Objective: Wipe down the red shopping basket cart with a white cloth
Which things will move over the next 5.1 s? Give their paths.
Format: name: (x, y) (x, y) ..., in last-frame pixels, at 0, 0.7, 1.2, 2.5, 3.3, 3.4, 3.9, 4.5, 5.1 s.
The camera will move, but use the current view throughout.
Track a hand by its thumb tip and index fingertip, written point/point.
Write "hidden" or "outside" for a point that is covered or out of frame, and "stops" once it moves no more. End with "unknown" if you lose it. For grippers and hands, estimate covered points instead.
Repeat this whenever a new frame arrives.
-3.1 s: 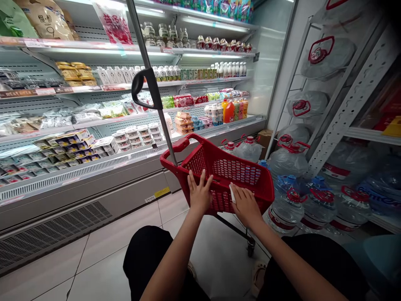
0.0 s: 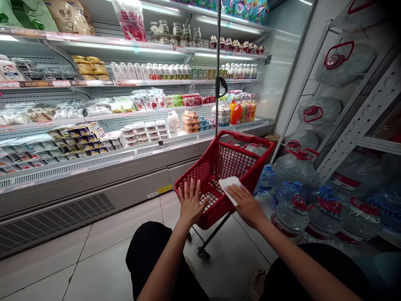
red shopping basket cart: (222, 177) (224, 179) (228, 184) (231, 179) (234, 176) (235, 175) (232, 174) (229, 174) (223, 174)
white cloth: (230, 186) (240, 179) (254, 182) (270, 169) (271, 168) (254, 177) (245, 178) (247, 173) (215, 212)
left hand: (207, 197)/(200, 181) (213, 196)/(200, 178) (221, 205)/(214, 184) (232, 197)/(226, 180) (227, 208)/(224, 188) (228, 207)/(225, 188) (231, 207)/(224, 187) (210, 207)/(207, 188) (209, 215)/(208, 194)
right hand: (236, 201)/(225, 188) (244, 196)/(235, 181) (264, 191)/(250, 178) (273, 185)/(265, 168) (269, 184)/(263, 168) (256, 191)/(250, 175) (247, 192)/(240, 176) (249, 185)/(243, 171) (225, 226)/(208, 211)

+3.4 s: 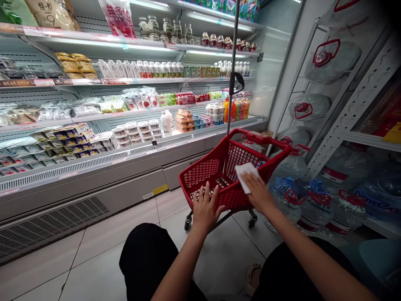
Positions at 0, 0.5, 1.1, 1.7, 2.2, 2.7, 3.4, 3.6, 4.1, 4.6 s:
red shopping basket cart: (227, 174) (224, 173) (221, 173) (216, 173) (215, 172) (214, 176) (206, 170) (206, 168) (204, 166) (204, 164)
white cloth: (246, 175) (237, 177) (239, 172) (208, 212) (227, 186) (230, 196) (224, 173) (226, 173) (213, 189) (206, 190)
left hand: (222, 206)/(218, 187) (225, 206)/(217, 186) (204, 206)/(200, 188) (202, 214)/(201, 194) (205, 206)/(202, 186) (208, 213)/(208, 194) (207, 208)/(208, 189) (205, 202)/(207, 185) (208, 201)/(206, 180) (205, 194)/(204, 175)
right hand: (249, 189)/(242, 173) (240, 190)/(233, 175) (242, 183)/(236, 170) (218, 225)/(201, 211) (231, 200)/(221, 185) (235, 211)/(224, 196) (225, 184)/(221, 173) (229, 184)/(224, 172) (217, 199)/(211, 185) (208, 194)/(204, 181)

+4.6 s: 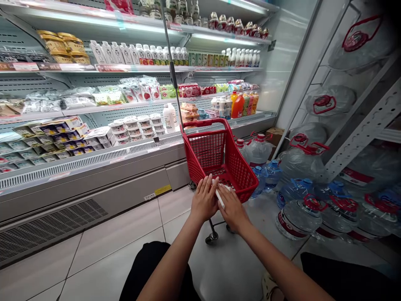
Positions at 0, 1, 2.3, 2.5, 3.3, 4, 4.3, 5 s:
red shopping basket cart: (217, 164) (223, 167) (218, 169) (217, 171) (218, 175) (217, 175) (217, 175) (214, 172)
white cloth: (221, 196) (242, 201) (244, 190) (263, 187) (231, 180) (196, 177) (218, 179) (242, 183)
left hand: (218, 200)/(218, 178) (229, 200)/(225, 176) (233, 194)/(232, 175) (220, 185)/(220, 168) (209, 182)/(210, 167) (190, 182)/(190, 161) (201, 182)/(203, 167) (209, 182)/(210, 168)
right hand: (223, 201)/(219, 185) (246, 207)/(239, 192) (246, 201)/(244, 184) (263, 194)/(264, 178) (233, 187)/(231, 172) (198, 183)/(192, 168) (222, 188)/(218, 172) (241, 190)/(239, 174)

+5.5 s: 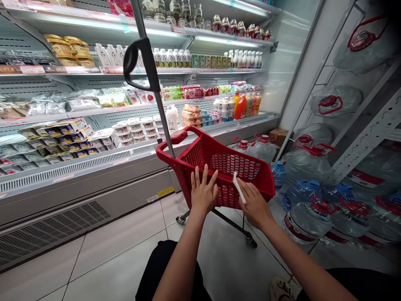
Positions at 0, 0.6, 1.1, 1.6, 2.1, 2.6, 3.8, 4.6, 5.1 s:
red shopping basket cart: (217, 171) (217, 172) (216, 175) (219, 174) (218, 175) (218, 179) (222, 172) (225, 178) (225, 180)
white cloth: (239, 187) (252, 200) (254, 205) (232, 217) (238, 210) (235, 215) (233, 179) (221, 189) (252, 178)
left hand: (215, 186)/(218, 170) (223, 190)/(222, 173) (226, 197)/(220, 182) (215, 197)/(211, 178) (216, 198)/(208, 182) (206, 199)/(202, 182) (215, 206)/(207, 186) (210, 209)/(210, 188) (211, 203)/(206, 184)
right hand: (241, 197)/(237, 180) (251, 208)/(249, 189) (260, 216)/(251, 198) (238, 232)/(225, 210) (244, 224)/(234, 205) (244, 227)/(229, 209) (242, 194)/(228, 178) (233, 205)/(216, 190) (258, 193)/(245, 177)

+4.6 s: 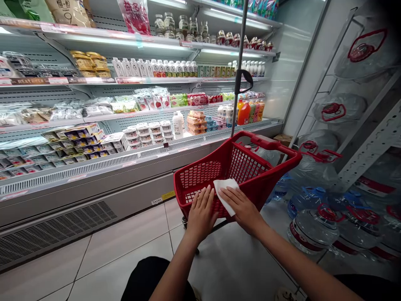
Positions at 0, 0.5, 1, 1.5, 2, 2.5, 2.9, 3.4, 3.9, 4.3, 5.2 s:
red shopping basket cart: (229, 181) (229, 183) (232, 182) (234, 182) (235, 176) (231, 175) (225, 172) (221, 173) (220, 180) (220, 177) (227, 173)
white cloth: (225, 191) (255, 181) (283, 171) (268, 178) (242, 185) (255, 173) (216, 198) (236, 181) (236, 190) (237, 203) (241, 210)
left hand: (214, 210)/(215, 190) (215, 205)/(211, 185) (232, 206)/(230, 186) (224, 201)/(221, 184) (217, 206)/(213, 189) (211, 207)/(207, 191) (210, 208)/(206, 189) (221, 216)/(213, 194) (210, 215)/(204, 188) (223, 210)/(216, 188) (233, 210)/(233, 189)
right hand: (236, 207)/(220, 192) (261, 196)/(248, 180) (285, 187)/(273, 170) (279, 196)/(262, 181) (248, 199)/(237, 183) (261, 189)/(248, 173) (227, 213)/(210, 198) (240, 196)/(227, 182) (243, 205)/(230, 191) (243, 223)/(229, 203) (246, 226)/(235, 206)

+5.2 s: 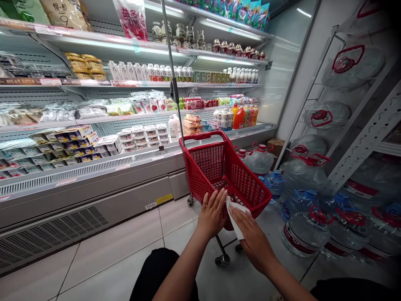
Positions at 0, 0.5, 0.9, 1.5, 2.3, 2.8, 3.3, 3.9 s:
red shopping basket cart: (222, 177) (226, 179) (230, 184) (232, 189) (238, 192) (239, 194) (237, 189) (230, 185)
white cloth: (235, 214) (243, 209) (252, 217) (227, 197) (213, 190) (204, 185) (253, 208) (248, 208)
left hand: (227, 215)/(227, 193) (233, 210)/(230, 190) (238, 214)/(239, 196) (221, 200)/(222, 183) (205, 191)/(209, 176) (200, 189)/(200, 175) (207, 195)/(214, 178) (217, 197)/(216, 179)
right hand: (240, 231)/(229, 210) (248, 224)/(240, 203) (260, 229)/(249, 209) (235, 207)/(227, 189) (219, 198)/(212, 180) (210, 199)/(201, 178) (258, 217)/(250, 197) (254, 215)/(244, 196)

